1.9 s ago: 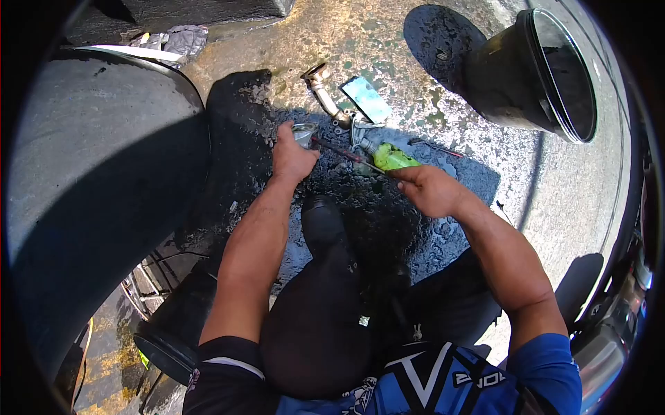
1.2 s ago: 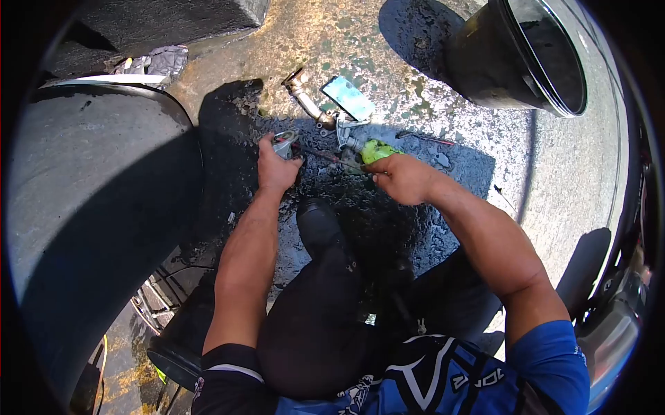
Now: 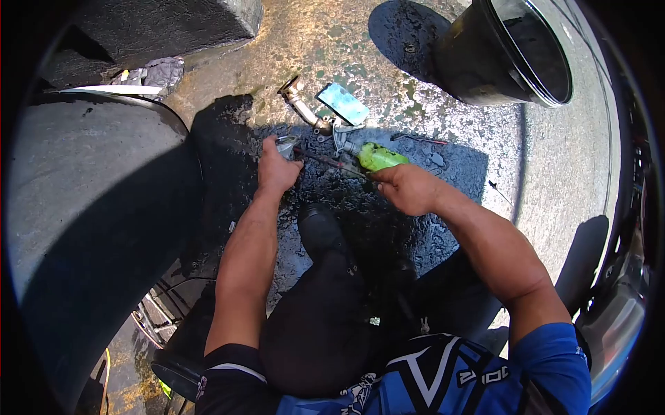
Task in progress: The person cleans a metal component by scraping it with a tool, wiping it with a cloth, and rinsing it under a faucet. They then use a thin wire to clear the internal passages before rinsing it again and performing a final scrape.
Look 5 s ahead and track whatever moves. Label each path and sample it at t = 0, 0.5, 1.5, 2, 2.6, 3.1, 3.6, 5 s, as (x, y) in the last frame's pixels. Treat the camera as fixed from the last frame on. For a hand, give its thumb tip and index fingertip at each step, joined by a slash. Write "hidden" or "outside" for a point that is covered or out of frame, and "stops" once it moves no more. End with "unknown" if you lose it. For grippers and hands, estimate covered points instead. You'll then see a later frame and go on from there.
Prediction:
silver metal valve housing: (288, 147) (280, 152) (270, 167) (271, 177) (276, 174) (281, 156) (279, 158) (271, 157)
long blue-handled screwdriver: (345, 168) (409, 190) hidden hidden hidden hidden hidden hidden
green spray bottle: (378, 158) (378, 158) (335, 201) (330, 203) (333, 208) (365, 158) (403, 160) (404, 155)
light blue sponge cloth: (343, 104) (343, 104) (343, 104) (343, 104) (343, 104) (343, 104) (343, 104) (255, 145)
left hand: (299, 163)/(272, 139) (291, 165)/(267, 149) (286, 181)/(260, 168) (287, 192)/(252, 162) (285, 196)/(262, 161) (296, 173)/(263, 147) (292, 169)/(261, 152) (249, 143)/(274, 127)
right hand: (385, 188)/(373, 179) (431, 195)/(422, 176) (304, 187)/(299, 171) (300, 190)/(296, 176) (306, 195)/(301, 181) (320, 174)/(312, 161) (377, 158)/(364, 137) (267, 153)/(258, 126)

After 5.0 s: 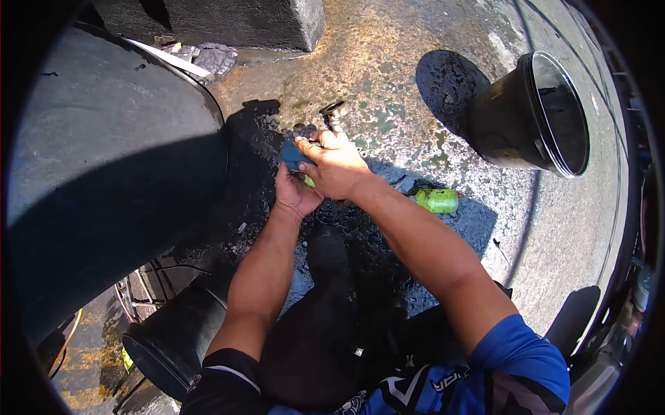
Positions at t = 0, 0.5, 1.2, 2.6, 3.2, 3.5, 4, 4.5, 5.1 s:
silver metal valve housing: (304, 171) (300, 140) (306, 127) (314, 143) (320, 153) (327, 156) (337, 155) (344, 161) (349, 157)
light blue sponge cloth: (294, 156) (348, 105) (306, 151) (335, 129) (332, 132) (343, 131) (359, 131) (377, 126) (397, 122)
left hand: (288, 152)/(314, 144) (273, 130)/(299, 116) (281, 124)/(305, 109) (297, 142)/(315, 126) (326, 159)/(337, 135) (352, 159)/(335, 140) (347, 162)/(331, 142) (349, 172)/(343, 128) (347, 143)/(356, 135)
right hand: (305, 167)/(302, 139) (352, 117)/(351, 100) (300, 152)/(304, 138) (336, 136)/(337, 129) (335, 149)/(327, 139) (330, 158)/(332, 154) (367, 134)/(369, 128) (356, 164)/(354, 164) (398, 130)/(395, 123)

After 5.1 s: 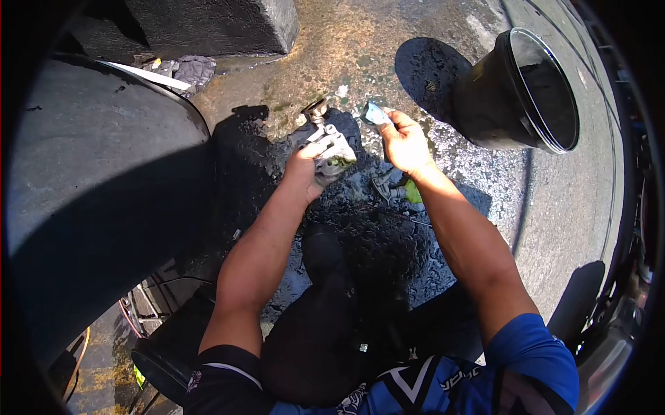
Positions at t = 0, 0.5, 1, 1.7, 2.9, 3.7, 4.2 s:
silver metal valve housing: (330, 155) (315, 137) (324, 145) (315, 145) (315, 143) (308, 148) (309, 149)
light blue sponge cloth: (375, 114) (336, 177) (341, 189) hidden (335, 191) (338, 166) (339, 147)
left hand: (327, 141)/(336, 131) (310, 138)/(320, 125) (309, 136)/(324, 128) (300, 130)/(317, 124) (299, 133)/(306, 123) (313, 150)/(320, 125) (304, 152)/(310, 129)
right hand: (377, 122)/(374, 116) (326, 163)/(320, 154) (330, 163)/(322, 167) (327, 159)/(326, 161) (328, 168)/(321, 168) (317, 125)/(320, 131) (341, 163)/(337, 156)

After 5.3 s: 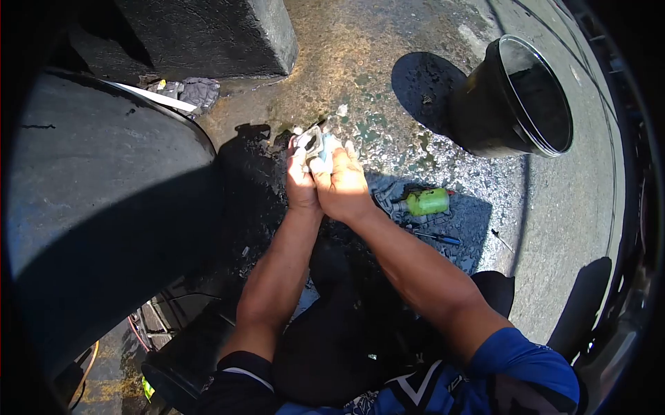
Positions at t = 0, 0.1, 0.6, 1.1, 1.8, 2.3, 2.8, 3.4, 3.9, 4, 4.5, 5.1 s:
silver metal valve housing: (311, 147) (314, 152) (324, 153) (342, 171) (354, 181) (318, 171) (325, 169) (332, 172) (328, 168) (327, 169) (314, 188) (315, 190)
light blue sponge cloth: (327, 149) (328, 178) (342, 157) (355, 138) (372, 199) (349, 152) (331, 191) (345, 186) (337, 213) (328, 191) (363, 180) (397, 170)
left hand: (299, 147)/(315, 130) (309, 151)/(317, 134) (320, 163)/(314, 143) (350, 186)/(337, 156) (346, 186)/(349, 167) (299, 166)/(317, 153) (307, 158)/(309, 152) (317, 159)/(322, 152) (308, 148)/(316, 142) (315, 148)/(317, 146) (298, 163)/(313, 166) (313, 173)/(332, 177)
right hand: (318, 158)/(328, 135) (331, 136)/(322, 141) (345, 148)/(327, 138) (370, 140)/(368, 142) (359, 181)/(352, 185) (365, 174)/(360, 150) (344, 197)/(339, 193) (340, 192)/(337, 190) (331, 193)/(322, 192) (336, 201)/(330, 196) (381, 186)/(380, 182) (359, 216)/(341, 198)

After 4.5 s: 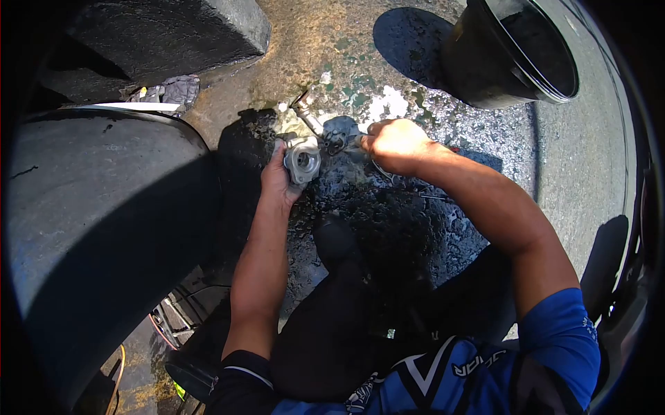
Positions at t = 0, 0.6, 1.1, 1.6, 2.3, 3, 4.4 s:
silver metal valve housing: (302, 162) (301, 164) (309, 159) (319, 171) (305, 174) (314, 176) (317, 174)
light blue sponge cloth: (352, 146) (390, 131) stops
left hand: (281, 139)/(299, 139) (297, 146)/(318, 147) (284, 159)/(309, 140) (295, 166)/(319, 149) (279, 175)/(307, 143) (284, 175)/(318, 145) (335, 217)/(308, 131)
right hand: (371, 149)/(370, 145) (350, 186)/(328, 168) (334, 186)/(330, 173) (443, 187)/(435, 181) (450, 197)/(448, 184) (457, 199)/(453, 186) (387, 192)/(407, 215)

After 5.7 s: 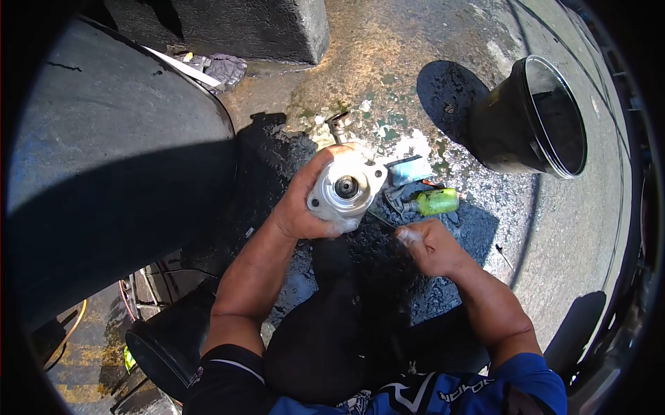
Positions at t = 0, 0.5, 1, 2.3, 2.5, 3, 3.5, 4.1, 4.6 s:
silver metal valve housing: (347, 188) (348, 190) (328, 176) (66, 367) hidden hidden outside outside outside
thin metal wire: (380, 219) (376, 218) (356, 211) outside hidden hidden outside outside outside
left hand: (347, 231)/(351, 148) (339, 222)/(349, 153) (311, 199)/(327, 134) unknown
right hand: (396, 233)/(413, 252) (386, 222)/(409, 244) (373, 224)/(400, 261) unknown

